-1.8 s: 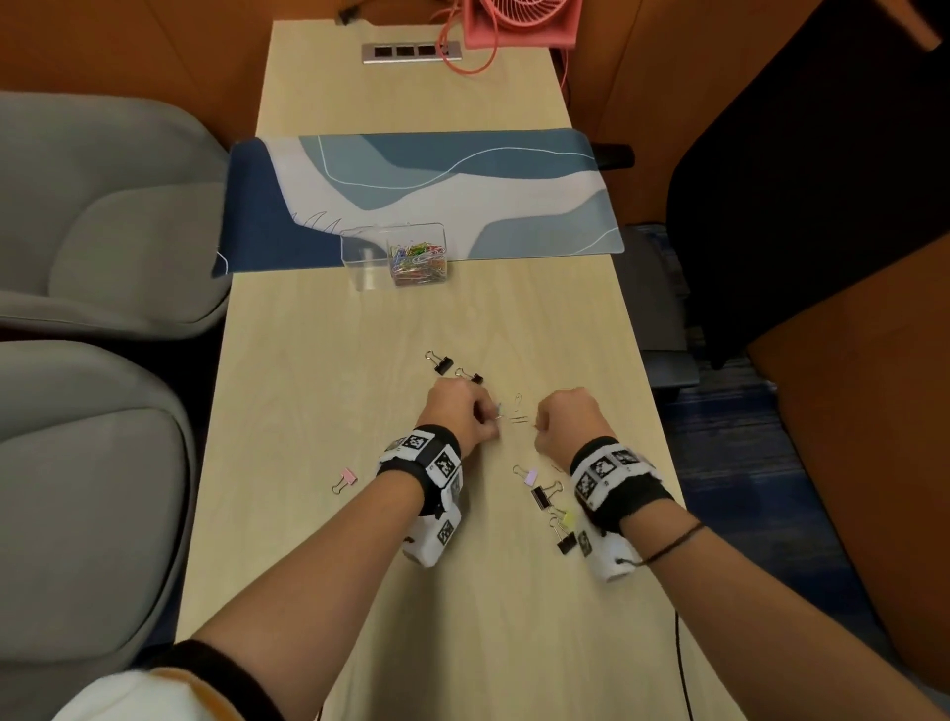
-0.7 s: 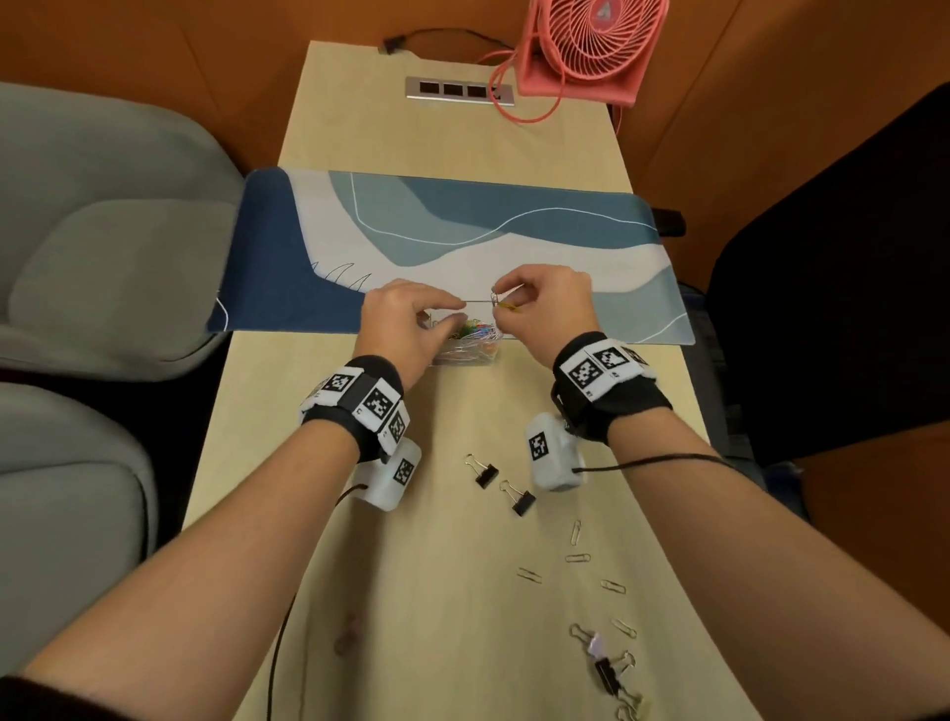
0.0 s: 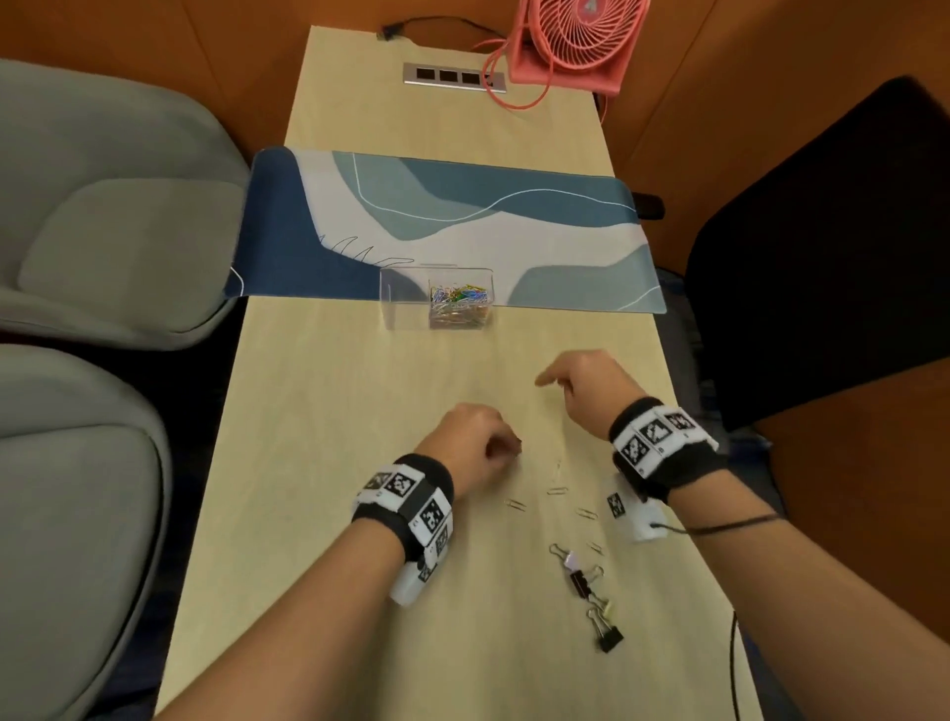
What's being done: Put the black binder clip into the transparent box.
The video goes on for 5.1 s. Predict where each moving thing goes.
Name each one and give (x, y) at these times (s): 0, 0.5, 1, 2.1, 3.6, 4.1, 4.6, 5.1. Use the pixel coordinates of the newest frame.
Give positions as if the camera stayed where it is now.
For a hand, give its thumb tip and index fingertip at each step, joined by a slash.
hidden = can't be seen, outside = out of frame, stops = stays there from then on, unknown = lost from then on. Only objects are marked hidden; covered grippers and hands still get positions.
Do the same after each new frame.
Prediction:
bunch of silver paper clips: (558, 492) (565, 511) (585, 540) (593, 550) (563, 483) (515, 268) (463, 269) hidden
left hand: (513, 455)/(520, 449) (509, 522)/(524, 518) (501, 514)/(529, 494) (548, 509)/(549, 510) (460, 431)/(471, 428) (451, 273)/(464, 274) (427, 289)/(440, 280) (398, 515)/(377, 487)
right hand: (580, 384)/(536, 382) (616, 545)/(575, 504) (614, 564)/(602, 567) (612, 554)/(609, 560) (575, 489)/(572, 495) (522, 274)/(522, 278) (469, 268)/(465, 268) (478, 425)/(454, 385)

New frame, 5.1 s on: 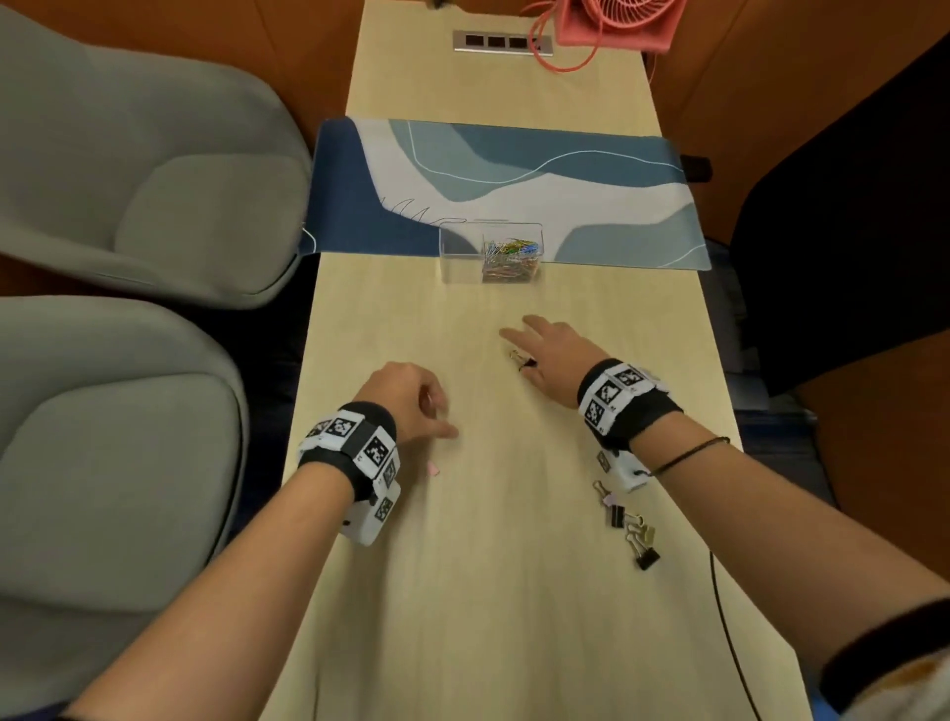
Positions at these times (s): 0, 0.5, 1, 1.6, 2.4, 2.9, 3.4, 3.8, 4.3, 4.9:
black binder clip: (525, 363) hidden hidden (486, 346) (506, 217) (462, 243) (455, 269) stops
black binder clip: hidden hidden hidden (514, 335) (517, 216) (492, 243) (471, 267) stops
pink binder clip: (432, 468) (435, 469) (440, 437) (429, 376) (458, 226) (449, 258) (449, 258) hidden hidden hidden
black binder clip: (617, 516) (617, 516) (617, 516) (617, 516) (617, 516) (617, 516) (617, 516) (617, 516) (605, 529) (583, 541)
left hand: (458, 437)/(439, 414) (432, 480)/(442, 476) (446, 448)/(447, 443) (444, 376)/(446, 375) (460, 228)/(464, 224) (421, 254)/(426, 235) (454, 330)/(469, 317) (579, 498)/(607, 473) (615, 542)/(611, 519) (585, 558)/(585, 551)
right hand: (527, 365)/(506, 329) (576, 424)/(559, 418) (562, 437)/(560, 429) (502, 362)/(515, 345) (500, 222)/(504, 202) (471, 232)/(452, 237) (509, 273)/(491, 257) (671, 484)/(637, 467) (633, 570)/(649, 521) (635, 562)/(637, 550)

